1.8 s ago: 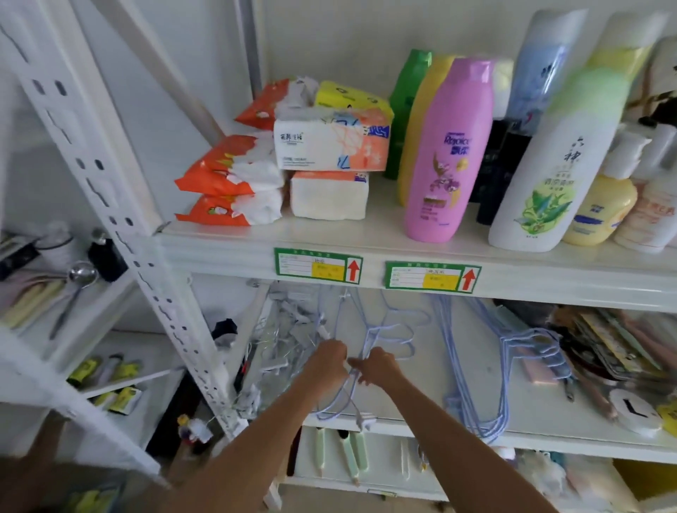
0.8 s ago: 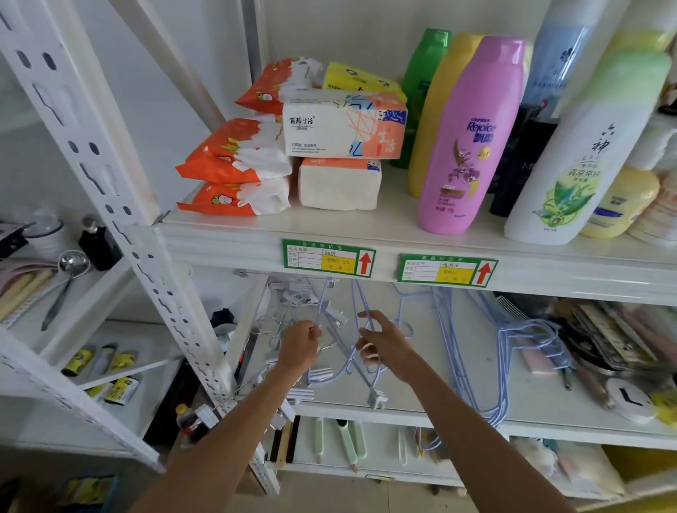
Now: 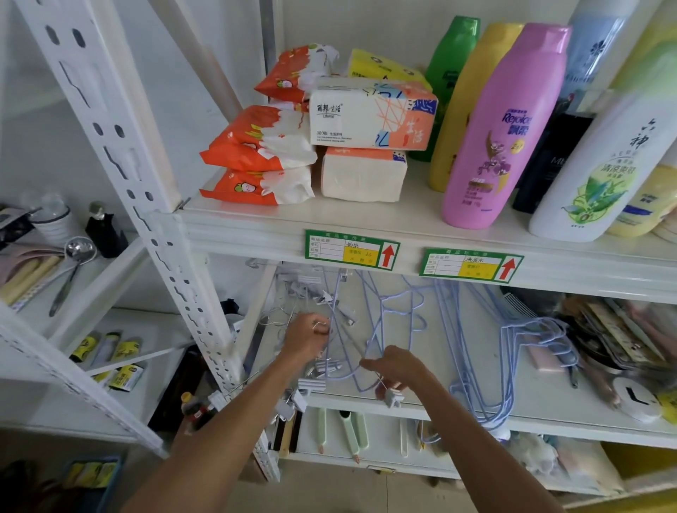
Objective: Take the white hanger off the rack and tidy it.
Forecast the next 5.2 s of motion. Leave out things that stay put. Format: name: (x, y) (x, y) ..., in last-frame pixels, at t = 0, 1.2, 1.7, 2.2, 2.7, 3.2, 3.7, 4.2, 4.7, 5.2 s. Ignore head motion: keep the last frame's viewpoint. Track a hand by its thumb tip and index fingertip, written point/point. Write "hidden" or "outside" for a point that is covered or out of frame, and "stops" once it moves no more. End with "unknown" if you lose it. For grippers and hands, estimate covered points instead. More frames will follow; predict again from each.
blue wire hanger: (344, 328) (342, 319) (351, 311) (361, 307) (362, 305) (363, 310) (364, 308) (369, 305) (366, 308) (369, 311)
bunch of metal clip hangers: (304, 354) (302, 355) (307, 352) (317, 354) (319, 352) (320, 350) (326, 346) (326, 345) (325, 348) (320, 354)
metal hanger with white clips: hidden hidden hidden (349, 346) (354, 347) (358, 352) stops
left hand: (325, 341)/(330, 329) (325, 318)/(326, 324) (325, 307)/(329, 310) (332, 316)/(335, 315) (329, 316)/(339, 316) (337, 328)/(334, 330) (350, 317)/(345, 324) (360, 325)/(345, 331) (352, 351)/(360, 356) (340, 368)/(352, 363)
right hand: (359, 360)/(382, 370) (350, 360)/(344, 356) (377, 353)/(370, 351) (395, 354)/(386, 345) (399, 350)/(390, 344) (398, 359)/(390, 354) (385, 356)/(385, 359) (380, 350)/(386, 353) (364, 364)/(374, 352) (369, 366)/(382, 355)

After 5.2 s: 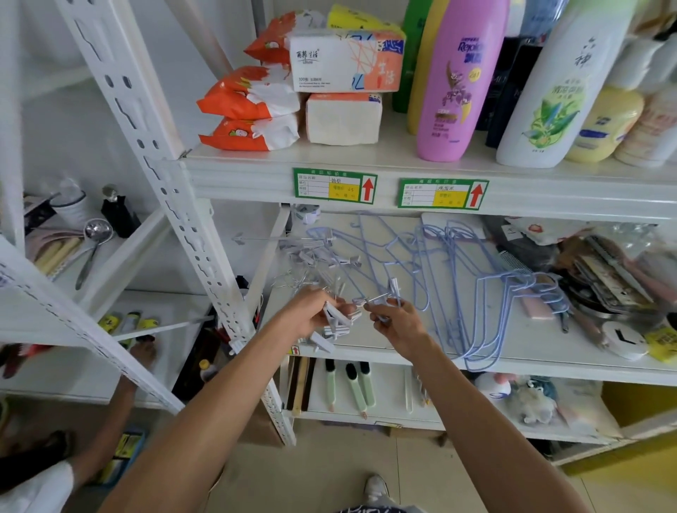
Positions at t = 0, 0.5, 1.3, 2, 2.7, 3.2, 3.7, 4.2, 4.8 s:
left hand: (339, 312)/(349, 309) (319, 323)/(330, 319) (315, 279)/(314, 282) (332, 277)/(330, 267) (328, 277)/(323, 263) (322, 273)/(318, 263) (321, 276)/(320, 270) (327, 282)/(323, 279) (297, 239)/(285, 233)
right hand: (365, 312)/(378, 303) (370, 313)/(386, 309) (356, 330)/(372, 321) (388, 302)/(378, 311) (391, 300)/(379, 305) (390, 292)/(380, 296) (397, 307)/(390, 310) (392, 305)/(380, 311) (383, 305)/(380, 316)

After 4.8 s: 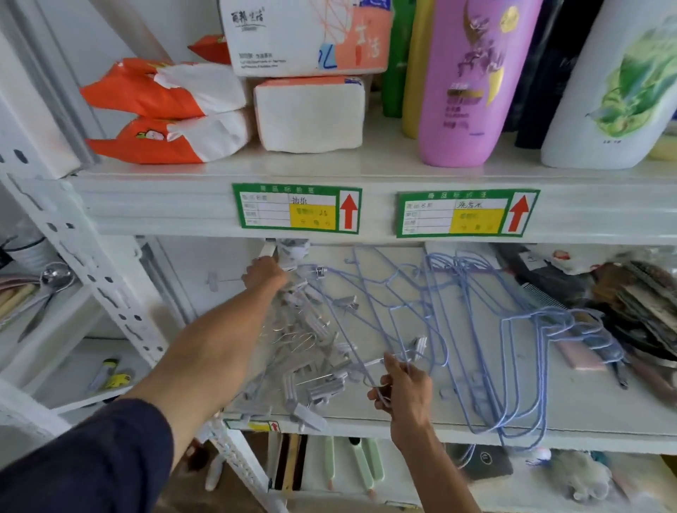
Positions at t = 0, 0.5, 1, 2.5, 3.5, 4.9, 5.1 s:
blue wire hanger: (362, 323) (367, 328) (357, 328) (366, 301) (364, 314) (355, 305) (359, 302)
white clip hanger: (264, 277) (263, 275) (277, 267) (272, 302) (272, 302) (274, 303) (278, 301)
metal hanger with white clips: (365, 365) (365, 365) (365, 365) (374, 367) (375, 364) (355, 376) (357, 373)
left hand: (280, 277)/(268, 270) (261, 279)/(261, 274) (277, 262)/(275, 254) (367, 358)/(353, 347) (352, 359)/(350, 345) (279, 295)/(284, 299) (288, 292)/(289, 295)
right hand: (386, 360)/(382, 375) (385, 366)/(385, 385) (391, 359)/(381, 373) (411, 336)/(400, 343) (414, 359)/(404, 374) (401, 338)/(394, 348) (404, 336)/(398, 344)

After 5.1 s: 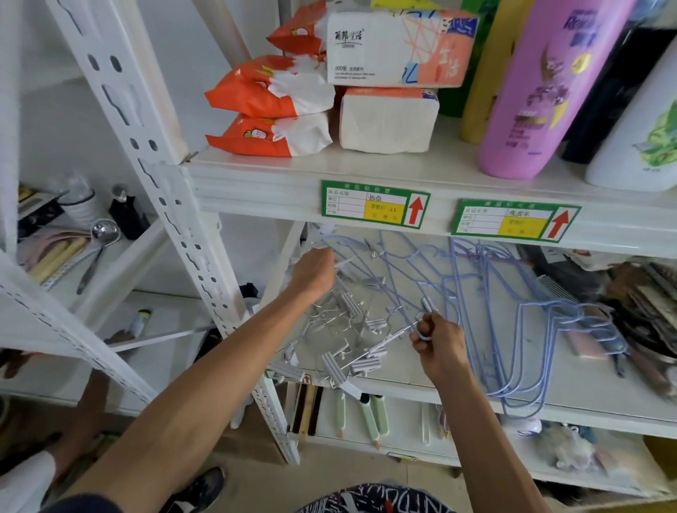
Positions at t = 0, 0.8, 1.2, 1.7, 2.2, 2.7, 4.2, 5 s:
blue wire hanger: (391, 281) (391, 284) (393, 284) (393, 286) (394, 285) (397, 286) (423, 305) (421, 302)
white clip hanger: (320, 275) (343, 279) (330, 276) (339, 274) (337, 277) (337, 277) hidden hidden
metal hanger with white clips: (383, 343) (390, 349) (391, 349) (386, 346) (388, 370) (380, 363) hidden hidden
left hand: (324, 267)/(324, 270) (340, 275)/(343, 287) (323, 273)/(325, 280) (337, 290)/(338, 282) (401, 335)/(395, 338) (391, 333)/(394, 342) (306, 287)/(306, 284) (320, 300)/(319, 304)
right hand: (429, 315)/(424, 321) (429, 320)/(424, 325) (430, 325)/(424, 328) (427, 321)/(420, 324) (428, 319)/(420, 325) (431, 322)/(422, 330) (470, 336)/(458, 346) (488, 338)/(471, 338)

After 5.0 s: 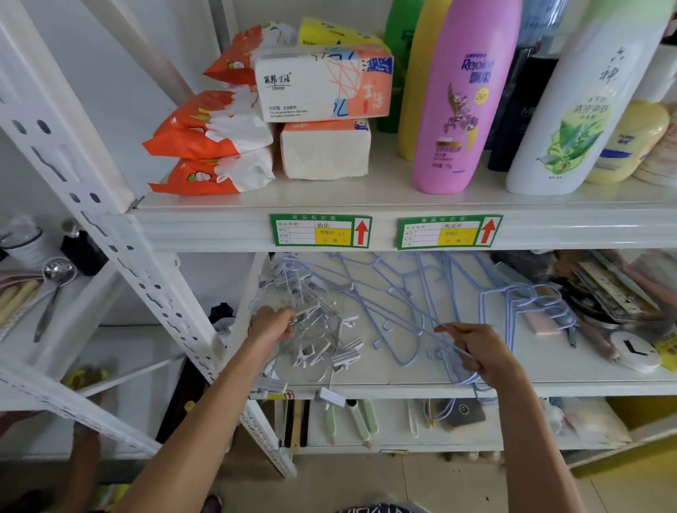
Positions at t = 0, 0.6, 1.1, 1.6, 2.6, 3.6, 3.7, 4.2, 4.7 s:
bundle of blue wire hangers: (487, 315) (487, 315) (487, 315) (487, 315) (487, 315) (494, 318) (490, 315) (506, 323) (503, 318)
blue wire hanger: (389, 305) (391, 313) (384, 309) (378, 301) (358, 290) hidden hidden hidden hidden
left hand: (293, 315)/(293, 320) (292, 296)/(297, 311) (286, 277)/(300, 281) (339, 318)/(348, 319) (403, 332)/(396, 328) (444, 335)/(428, 326) (455, 340)/(436, 328) (477, 332)/(475, 340) (483, 339)/(468, 334)
right hand: (453, 331)/(438, 333) (467, 337)/(451, 343) (453, 326)/(455, 342) (450, 341)/(453, 323) (434, 322)/(429, 304) (472, 340)/(518, 347) (472, 339)/(511, 341) (527, 354)/(530, 341) (517, 352)/(541, 332)

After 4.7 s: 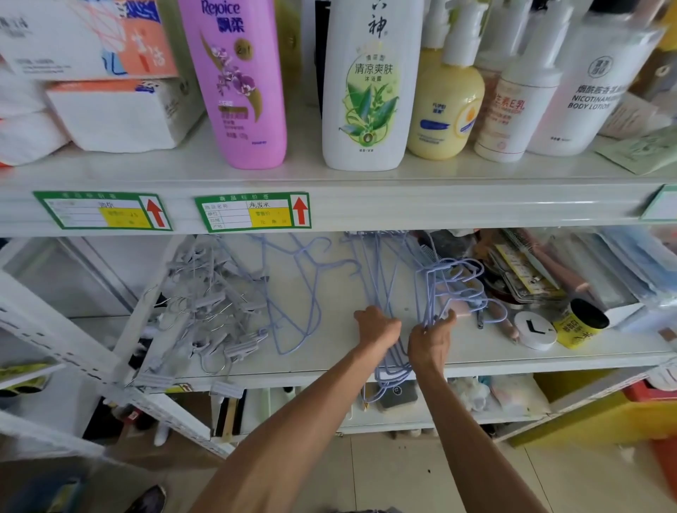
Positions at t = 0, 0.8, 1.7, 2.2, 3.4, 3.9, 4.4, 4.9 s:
bundle of blue wire hangers: (407, 301) (397, 304) (404, 307) (424, 325) (351, 275) (330, 286) stops
left hand: (387, 323)/(377, 318) (384, 313)/(361, 314) (382, 330)/(383, 335) (397, 285)/(357, 292) (272, 259)/(275, 249) (261, 288)/(258, 289) (258, 287)/(253, 287) (238, 291)/(236, 290)
right hand: (421, 335)/(447, 314) (400, 320)/(404, 334) (403, 313)/(410, 324) (433, 324)/(455, 334) (409, 280)/(424, 276) (401, 292)/(402, 289) (419, 294)/(419, 297) (423, 295)/(423, 301)

